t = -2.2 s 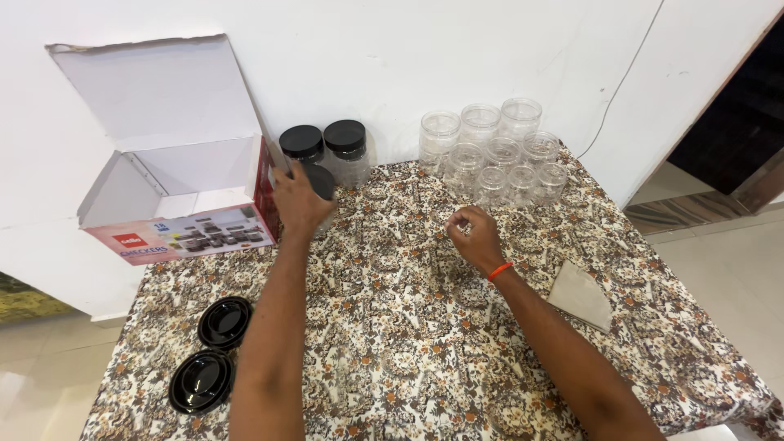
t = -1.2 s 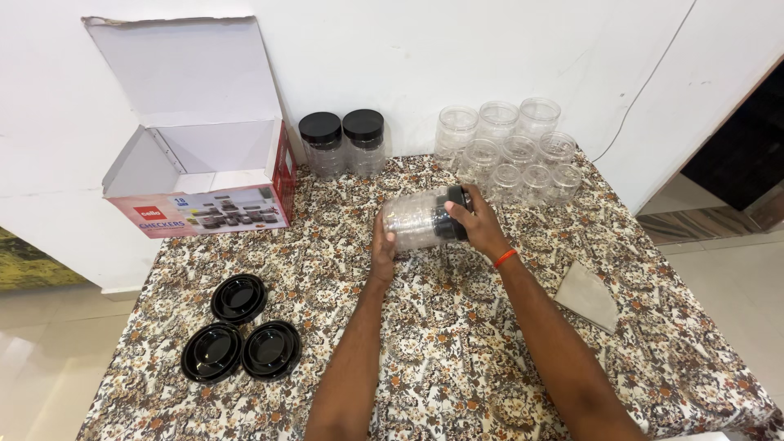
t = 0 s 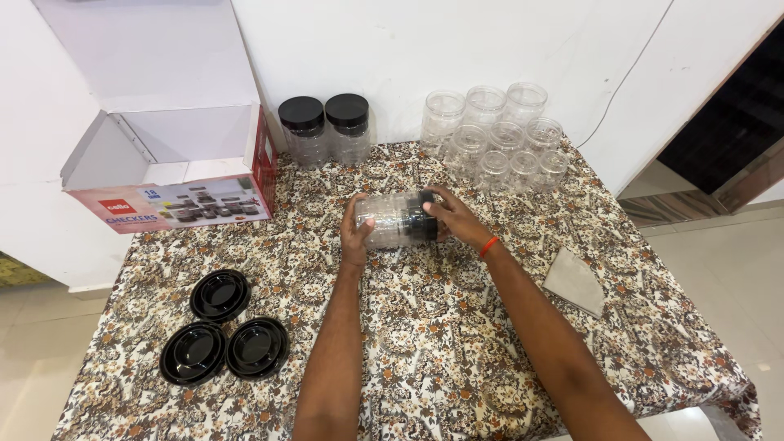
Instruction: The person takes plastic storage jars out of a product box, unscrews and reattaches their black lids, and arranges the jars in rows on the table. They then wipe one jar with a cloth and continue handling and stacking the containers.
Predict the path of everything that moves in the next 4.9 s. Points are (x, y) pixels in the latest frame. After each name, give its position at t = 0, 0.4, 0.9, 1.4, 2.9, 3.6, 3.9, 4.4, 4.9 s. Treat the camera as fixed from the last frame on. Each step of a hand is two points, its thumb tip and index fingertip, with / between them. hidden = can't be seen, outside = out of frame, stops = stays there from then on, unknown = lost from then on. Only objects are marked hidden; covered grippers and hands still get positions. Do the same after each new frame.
large clear plastic jar: (390, 220) (389, 221) (389, 220) (390, 220) (416, 186) (421, 171) (338, 171) (328, 195) (326, 190)
large black lid: (428, 214) (427, 214) (427, 215) (430, 214) hidden hidden hidden (437, 227) (437, 227)
medium clear plastic jar: hidden hidden hidden hidden hidden (427, 218) (420, 200) (430, 197) (420, 215)
medium black lid: hidden hidden hidden hidden hidden (433, 234) (444, 219) (460, 201) (447, 212)
left hand: (374, 220)/(363, 195) (374, 219)/(364, 195) (374, 218)/(365, 194) (375, 219)/(365, 194) (443, 227)/(393, 168) (448, 207)/(387, 157) (344, 171)/(333, 174) (308, 217)/(341, 208) (401, 217)/(395, 196)
right hand: (428, 205)/(427, 189) (430, 214)/(428, 181) (432, 213)/(428, 193) (433, 206)/(432, 186) (455, 183)/(413, 188) (454, 196)/(412, 204) (451, 193)/(425, 197) (462, 178)/(445, 186) (445, 187)/(436, 199)

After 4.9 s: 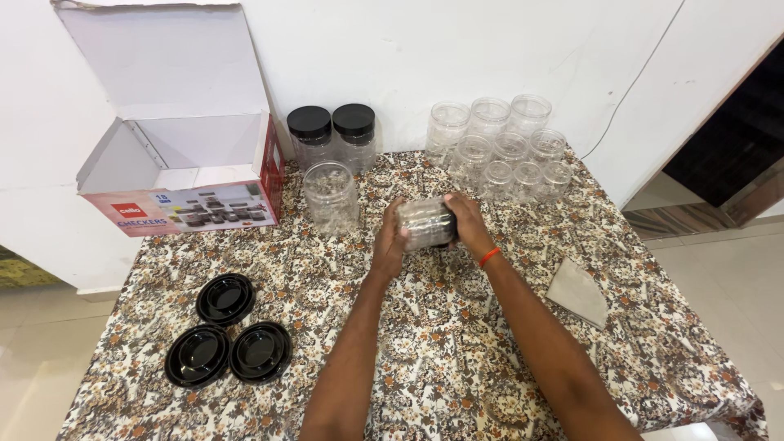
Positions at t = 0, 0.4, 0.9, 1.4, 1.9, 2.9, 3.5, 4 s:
medium clear plastic jar: (423, 223) (413, 230) (393, 224) (401, 223) (389, 216) (415, 186) (380, 209) (385, 203)
medium black lid: (450, 220) (441, 226) (424, 216) (438, 213) (451, 215) hidden hidden hidden
small clear plastic jar: hidden hidden hidden hidden hidden (438, 220) (430, 237) (428, 228)
left hand: (404, 225)/(399, 204) (402, 231)/(393, 212) (379, 220)/(371, 212) (379, 223)/(372, 213) (364, 218)/(371, 217) (407, 204)/(392, 175) (356, 229)/(394, 223) (437, 237)/(419, 225)
right hand: (448, 197)/(440, 208) (436, 204)/(428, 208) (463, 191)/(456, 198) (441, 208)/(434, 190) (445, 218)/(461, 203) (442, 201)/(415, 211) (437, 206)/(422, 214) (449, 201)/(447, 223)

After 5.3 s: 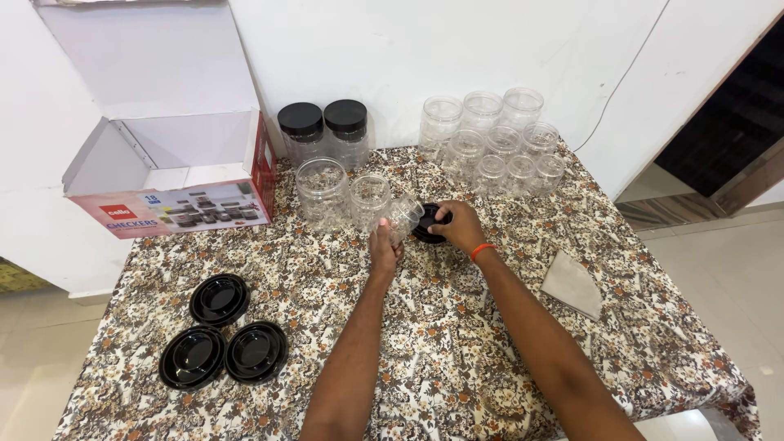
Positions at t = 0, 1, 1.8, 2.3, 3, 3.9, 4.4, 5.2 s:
large clear plastic jar: (322, 194) (322, 194) (370, 156) (410, 141) (397, 126) stops
large black lid: (430, 225) (430, 225) (430, 225) (430, 225) (430, 225) (430, 225) (430, 225) (379, 244)
medium clear plastic jar: (370, 201) (370, 201) (370, 201) (435, 170) (439, 154) (427, 153) stops
medium black lid: hidden (440, 217) (440, 217) (440, 217) (440, 217) (440, 217) (440, 217) (379, 243)
small clear plastic jar: (402, 218) (486, 191) (478, 194) (477, 194) (484, 190) (464, 182) (458, 178) (458, 178)
small black lid: (431, 219) (439, 217) (439, 217) (439, 217) (439, 217) (439, 217) (439, 217) (379, 243)
left hand: (381, 220)/(393, 233) (399, 223)/(401, 233) (369, 173)/(347, 161) (437, 193)/(405, 165) (441, 189)/(405, 156) (422, 181)/(410, 173) (413, 173)/(410, 178) (397, 263)/(395, 230)
right hand: (429, 230)/(440, 224) (468, 209)/(504, 177) (462, 216)/(492, 173) (460, 219)/(492, 173) (441, 206)/(436, 178) (470, 191)/(467, 158) (478, 189)/(484, 170) (462, 244)/(468, 247)

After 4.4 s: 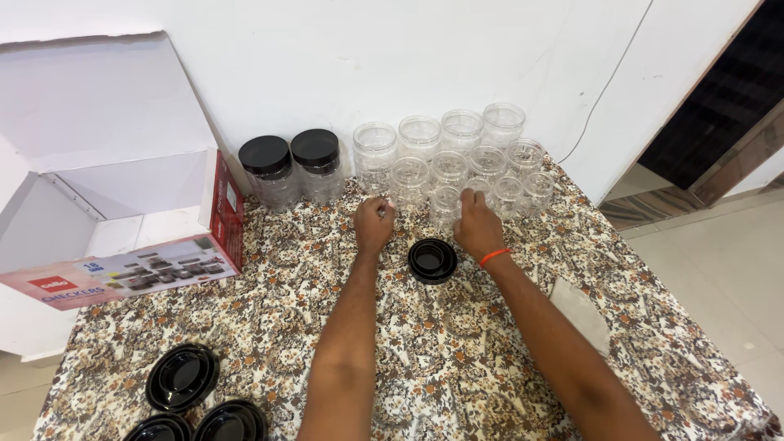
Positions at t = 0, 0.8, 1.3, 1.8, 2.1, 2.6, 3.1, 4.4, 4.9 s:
large black lid: (432, 261) (360, 303) (230, 382) (201, 426) (179, 435) outside stops
medium black lid: (431, 258) (360, 298) (233, 372) (205, 412) (185, 419) (185, 424) stops
small black lid: (429, 258) (360, 297) (232, 372) (204, 412) (184, 419) (183, 423) stops
large clear plastic jar: (320, 179) (320, 179) (320, 179) (320, 179) (320, 179) (320, 179) (319, 175) (413, 270) (382, 290)
large black lid: (315, 147) (315, 147) (315, 147) (315, 147) (315, 147) (315, 147) (308, 144) (437, 308) (432, 302)
stack of nested black lids: (183, 377) (183, 377) (162, 386) (123, 432) (100, 440) stops
stack of nested black lids: (159, 430) (159, 430) (159, 430) outside outside outside stops
stack of nested black lids: (230, 423) (230, 423) (230, 423) outside outside outside stops
left hand: (391, 206)/(389, 213) (382, 317)/(377, 278) (271, 386)/(241, 344) (244, 423)/(206, 384) (225, 434)/(188, 392) (266, 382)/(214, 328) (322, 198)/(303, 152) (441, 344)/(400, 300) (375, 320)/(348, 283)
right hand: (462, 221)/(466, 201) (451, 286)/(458, 287) (449, 318)/(456, 305) (441, 320)/(451, 309) (442, 320)/(453, 312) (441, 317)/(450, 304) (449, 316)/(456, 308) (447, 312)/(443, 290) (426, 336)/(424, 274)

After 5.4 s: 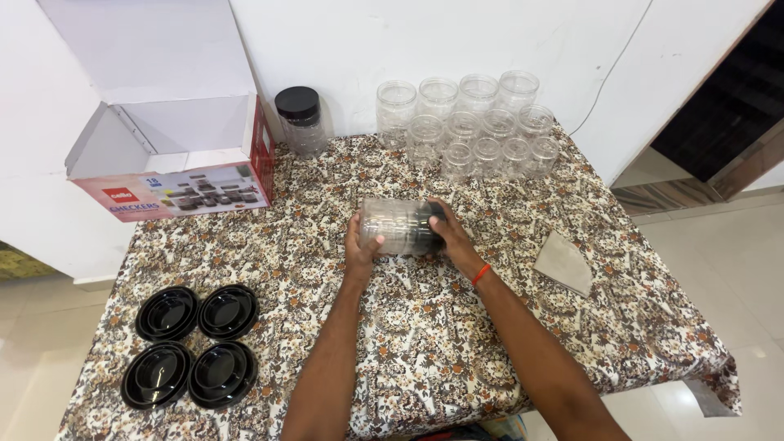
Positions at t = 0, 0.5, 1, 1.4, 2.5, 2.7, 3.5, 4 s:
large clear plastic jar: (394, 227) (385, 223) (378, 216) (379, 215) (409, 208) (416, 209) (340, 209) (314, 196)
large black lid: (432, 228) (427, 221) (453, 216) (457, 214) stops
left hand: (383, 238)/(366, 212) (370, 232)/(350, 216) (356, 222)/(356, 214) (356, 222)/(356, 211) (421, 252)/(391, 195) (420, 250)/(389, 193) (323, 220)/(360, 213) (307, 214)/(364, 204)
right hand: (432, 219)/(431, 197) (447, 212)/(455, 195) (441, 228)/(461, 196) (446, 227)/(471, 213) (461, 215)/(414, 219) (457, 219)/(416, 225) (445, 223)/(437, 217) (440, 229)/(443, 218)

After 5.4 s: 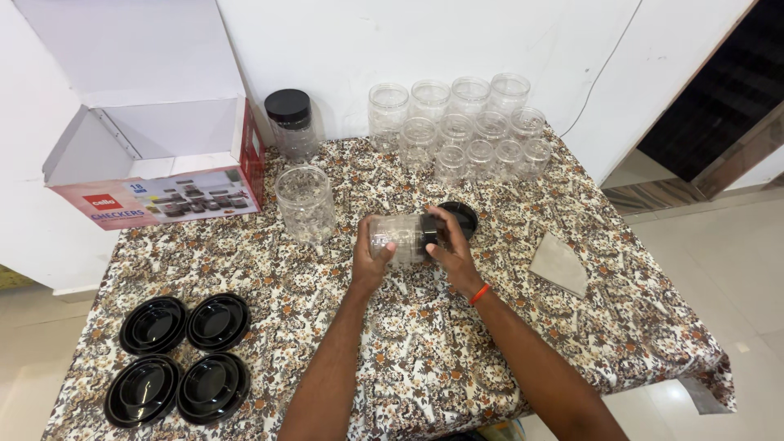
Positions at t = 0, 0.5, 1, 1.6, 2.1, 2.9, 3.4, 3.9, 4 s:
medium clear plastic jar: (396, 238) (401, 243) (385, 231) (388, 235) (404, 221) (356, 208) stops
medium black lid: (431, 235) (433, 245) (447, 223) (452, 217) stops
small clear plastic jar: hidden hidden hidden hidden hidden (411, 232) (412, 252) (401, 243) (401, 244)
small black lid: hidden hidden (407, 227) (410, 233) (420, 237) (436, 244) (435, 249) (422, 239) (422, 240)
left hand: (395, 242)/(381, 217) (396, 246)/(383, 220) (374, 233)/(364, 218) (377, 236)/(369, 213) (411, 256)/(395, 227) (339, 224)/(379, 229) (410, 242)/(408, 240) (389, 232)/(391, 242) (388, 232)/(388, 234)
right hand: (429, 246)/(432, 212) (448, 231)/(447, 222) (438, 237)/(446, 209) (432, 237)/(440, 213) (418, 263)/(422, 220) (409, 257)/(422, 219) (431, 238)/(426, 245) (438, 246)/(437, 256) (435, 238)/(437, 237)

